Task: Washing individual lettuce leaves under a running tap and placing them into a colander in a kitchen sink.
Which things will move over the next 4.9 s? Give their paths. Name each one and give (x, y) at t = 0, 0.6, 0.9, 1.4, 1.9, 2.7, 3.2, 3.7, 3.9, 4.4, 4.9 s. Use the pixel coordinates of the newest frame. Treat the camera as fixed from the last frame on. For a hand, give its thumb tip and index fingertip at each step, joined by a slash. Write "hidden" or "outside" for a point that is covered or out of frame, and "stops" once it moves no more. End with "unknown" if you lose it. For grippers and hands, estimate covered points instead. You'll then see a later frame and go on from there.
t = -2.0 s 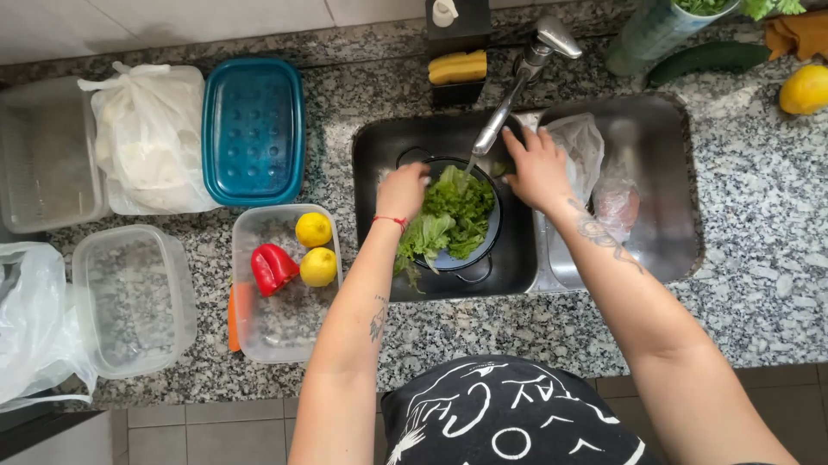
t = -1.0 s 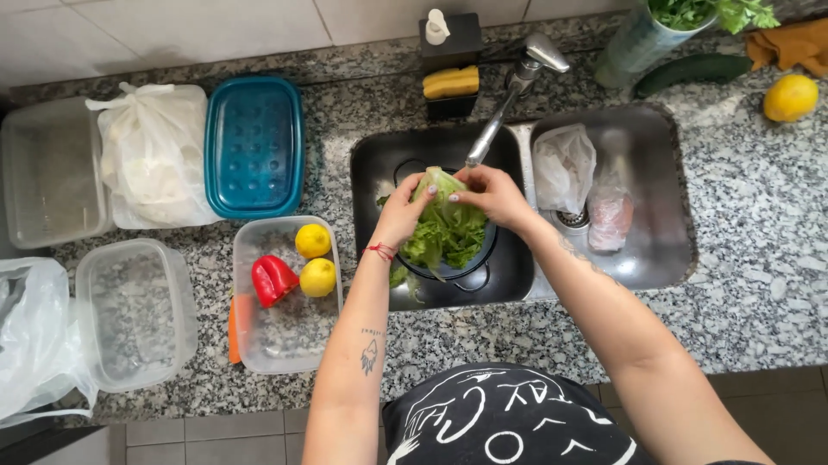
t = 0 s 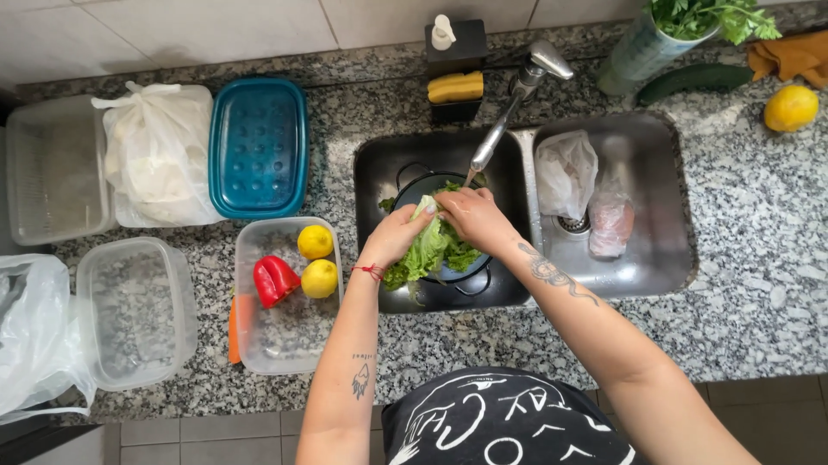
green lettuce leaves: (431, 242) (448, 227) (458, 232) (456, 240) (442, 255) (457, 238) (457, 221) (455, 230) (453, 223) (444, 226) (442, 230)
left hand: (438, 209)/(431, 224) (445, 191)/(438, 182) (464, 222)/(449, 189) (453, 199)/(450, 201) (477, 239)/(473, 235) (448, 201)/(462, 220) (455, 199)/(441, 178) (451, 199)/(444, 193) (436, 185)/(430, 191) (431, 194)/(425, 179) (411, 235)/(402, 213)
right hand: (441, 210)/(441, 207) (447, 196)/(444, 185) (461, 191)/(458, 187) (466, 210)/(465, 202) (469, 237)/(482, 218) (483, 182)/(487, 183) (445, 208)/(461, 180) (452, 217)/(452, 186) (466, 196)/(469, 180) (451, 218)/(448, 172) (468, 213)/(455, 207)

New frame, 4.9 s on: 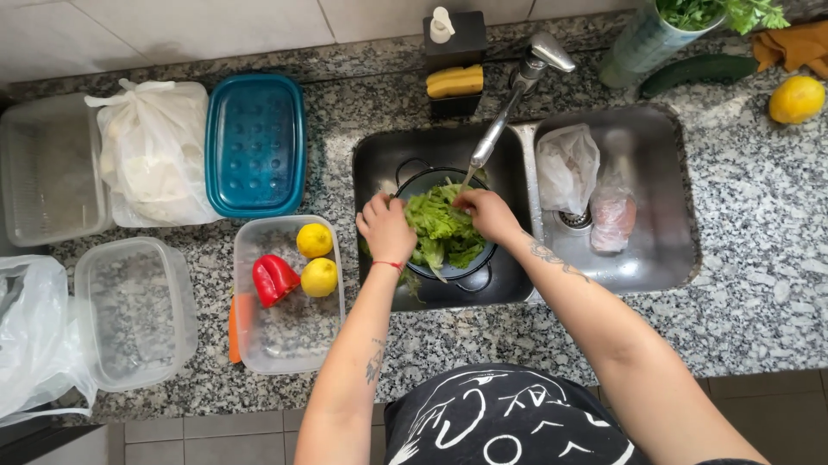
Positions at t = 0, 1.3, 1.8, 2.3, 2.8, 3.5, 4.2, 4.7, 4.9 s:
green lettuce leaves: (441, 226) (447, 220) (458, 222) (463, 226) (454, 223) (447, 225) (441, 224) (447, 229) (449, 239)
left hand: (411, 232)/(401, 210) (449, 203)/(439, 179) (468, 219)/(457, 182) (461, 215)/(452, 216) (436, 212)/(439, 208) (401, 212)/(408, 198) (429, 245)/(439, 248) (452, 212)/(448, 207) (459, 221)/(444, 204)
right hand: (467, 208)/(454, 203) (458, 218)/(460, 174) (464, 199)/(467, 188) (468, 201)/(470, 187) (519, 175)/(502, 143) (464, 189)/(463, 183) (480, 222)/(451, 210) (463, 240)/(453, 201) (468, 210)/(461, 195)

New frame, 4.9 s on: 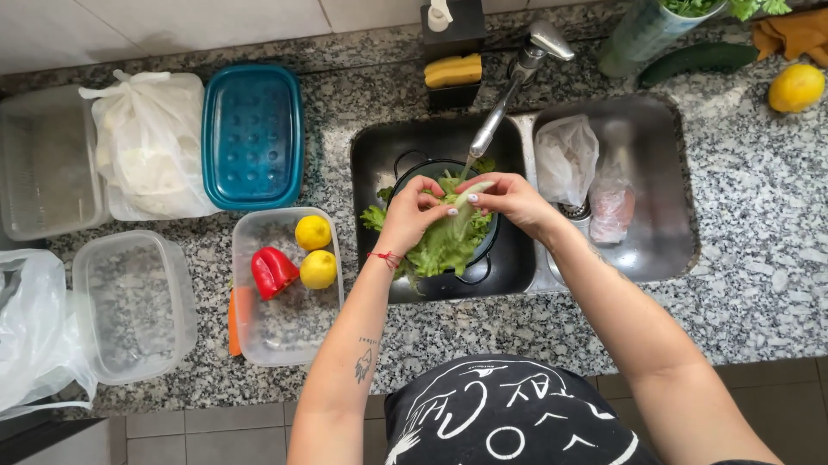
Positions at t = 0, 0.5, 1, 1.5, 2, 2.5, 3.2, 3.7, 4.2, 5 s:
green lettuce leaves: (448, 230) (454, 218) (450, 218) (441, 210) (445, 212) (440, 223) (436, 219) (457, 215) (447, 216) (454, 227)
left hand: (458, 212)/(443, 196) (456, 218)/(453, 203) (437, 195)/(439, 195) (446, 235)/(454, 226) (440, 244)/(434, 229) (413, 190)/(398, 178) (418, 238)/(417, 233) (440, 219)/(436, 207) (446, 200)/(430, 188) (451, 208)/(451, 193)
right hand: (467, 201)/(460, 186) (463, 220)/(458, 205) (484, 164)/(480, 170) (471, 227)/(467, 189) (470, 194)/(475, 185) (453, 246)/(446, 210) (464, 217)/(474, 212) (479, 209)/(487, 208) (459, 218)/(461, 210) (458, 196)/(458, 194)

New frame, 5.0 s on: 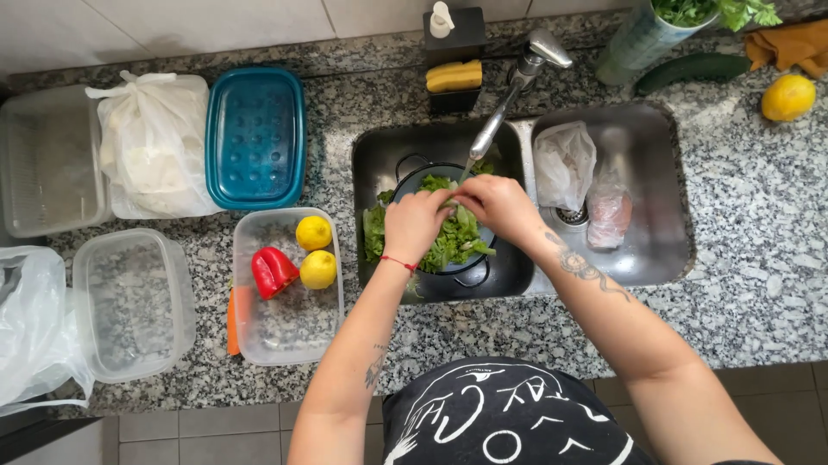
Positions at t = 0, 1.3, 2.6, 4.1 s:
green lettuce leaves: (453, 229) (442, 222) (427, 221) (428, 223)
left hand: (450, 209)/(450, 196) (418, 231)/(430, 211) (444, 266)/(443, 252) (402, 227)/(395, 218)
right hand: (458, 198)/(457, 196) (469, 254)/(469, 243) (438, 212)/(444, 188) (458, 231)/(444, 224)

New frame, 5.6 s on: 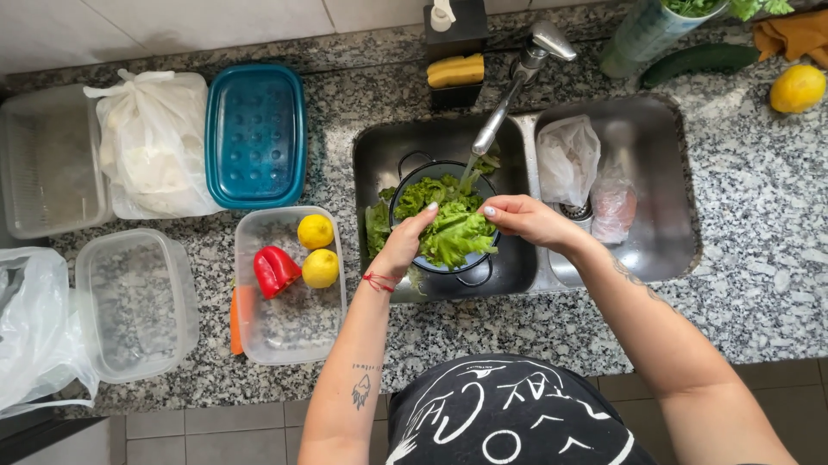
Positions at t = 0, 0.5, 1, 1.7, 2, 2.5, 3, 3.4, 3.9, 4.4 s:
left hand: (439, 204)/(441, 217) (469, 271)/(471, 270) (445, 239)/(448, 238) (422, 195)/(424, 201) (407, 164)/(423, 178) (434, 195)/(435, 193) (411, 194)/(416, 189) (420, 197)/(425, 193) (473, 228)/(467, 217) (471, 271)/(473, 270)
right hand: (483, 209)/(490, 230) (477, 276)/(485, 267) (520, 161)/(514, 151) (475, 187)/(468, 172) (442, 203)/(440, 193) (462, 203)/(467, 204) (472, 217)/(469, 205) (472, 223)/(470, 195) (457, 204)/(463, 201) (518, 215)/(514, 215)

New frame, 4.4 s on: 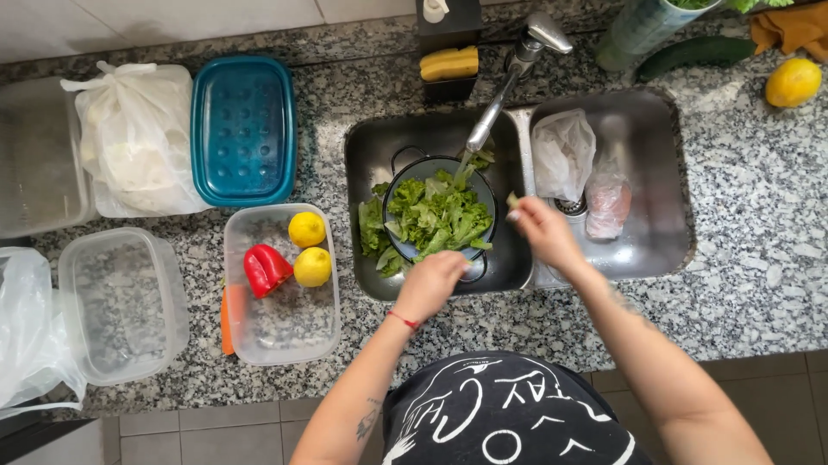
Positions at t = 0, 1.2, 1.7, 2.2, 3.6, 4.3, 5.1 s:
green lettuce leaves: (440, 216) (452, 215) (453, 223) (442, 218) (422, 204) (439, 216) (437, 208)
left hand: (466, 269)/(468, 269) (450, 224)/(445, 175) (448, 219)/(447, 207) (416, 195)/(426, 191) (418, 188)/(411, 186) (438, 220)/(438, 201) (457, 239)/(453, 211)
right hand: (514, 213)/(510, 212) (464, 194)/(463, 194) (457, 215)/(454, 199) (509, 147)/(506, 145) (443, 237)/(443, 240) (466, 184)/(456, 178) (454, 237)/(460, 226)

